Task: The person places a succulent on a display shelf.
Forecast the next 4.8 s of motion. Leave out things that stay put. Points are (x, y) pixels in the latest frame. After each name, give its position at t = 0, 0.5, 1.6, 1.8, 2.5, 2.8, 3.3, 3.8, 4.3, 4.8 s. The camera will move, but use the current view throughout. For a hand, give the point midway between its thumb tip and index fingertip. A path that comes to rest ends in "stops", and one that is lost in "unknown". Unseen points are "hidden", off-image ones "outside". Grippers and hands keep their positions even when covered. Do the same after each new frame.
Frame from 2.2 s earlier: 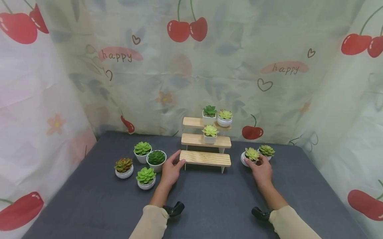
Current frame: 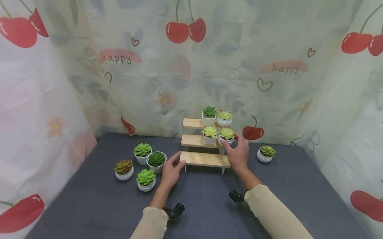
olive green succulent in round white pot: (266, 154) (266, 154) (266, 154) (266, 154) (266, 154) (267, 154) (267, 154) (264, 157) (259, 160) (253, 165)
right hand: (226, 136) (227, 139) (259, 141) (263, 143) (267, 150) (266, 151) (266, 154) (263, 156) (258, 159) (252, 164)

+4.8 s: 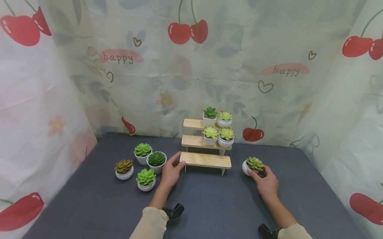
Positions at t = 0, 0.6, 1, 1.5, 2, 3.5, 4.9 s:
olive green succulent in round white pot: (253, 167) (241, 167) (234, 164) (226, 159) stops
right hand: (252, 165) (240, 166) (233, 162) (227, 159) (226, 157) stops

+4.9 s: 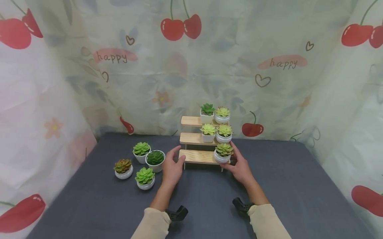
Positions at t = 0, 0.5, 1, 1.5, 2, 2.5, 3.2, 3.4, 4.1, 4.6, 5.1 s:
reddish-brown succulent in round white pot: (123, 169) (123, 169) (123, 169) (123, 169) (123, 169) (123, 168) (123, 169) (123, 168) (128, 153) (146, 151) (171, 153)
left hand: (183, 149) (187, 146) (177, 150) (146, 153) (130, 159) (124, 164) (125, 168) (125, 166) (131, 151) (149, 149) (173, 151)

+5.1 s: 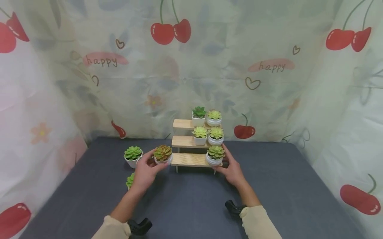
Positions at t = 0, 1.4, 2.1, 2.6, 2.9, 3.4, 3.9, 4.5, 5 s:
reddish-brown succulent in round white pot: (163, 156) (194, 155) stops
left hand: (165, 154) (191, 155) (191, 155) (187, 157) (178, 161) (158, 167) (145, 172) (140, 178) (142, 181)

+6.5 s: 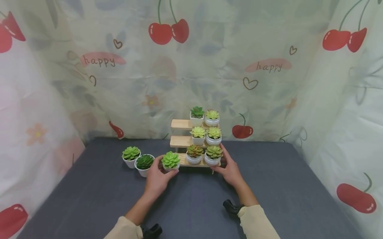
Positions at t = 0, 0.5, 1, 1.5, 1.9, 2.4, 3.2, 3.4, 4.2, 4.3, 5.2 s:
bright green succulent in low white pot: (171, 162) (176, 156) (179, 154) stops
dark green succulent in tall round white pot: (144, 165) (144, 165) (144, 165) (144, 165) (144, 165) (144, 165) (144, 165) (145, 165) (147, 163) (147, 164) (154, 153)
left hand: (172, 161) (176, 156) (178, 153) (178, 152) (174, 150) (167, 153) (145, 162) (143, 164) (147, 161) (148, 160) (155, 150)

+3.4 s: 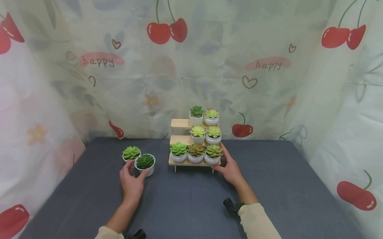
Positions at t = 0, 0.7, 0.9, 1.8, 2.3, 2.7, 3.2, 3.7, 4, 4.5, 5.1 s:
dark green succulent in tall round white pot: (145, 165) (147, 163) (147, 163) (154, 153) (158, 141) (161, 136) (170, 134) (172, 133) (174, 133) (179, 133) (179, 133)
left hand: (143, 163) (147, 161) (148, 160) (155, 149) (160, 138) (163, 132) (168, 131) (171, 131) (172, 130) (174, 133) (174, 133)

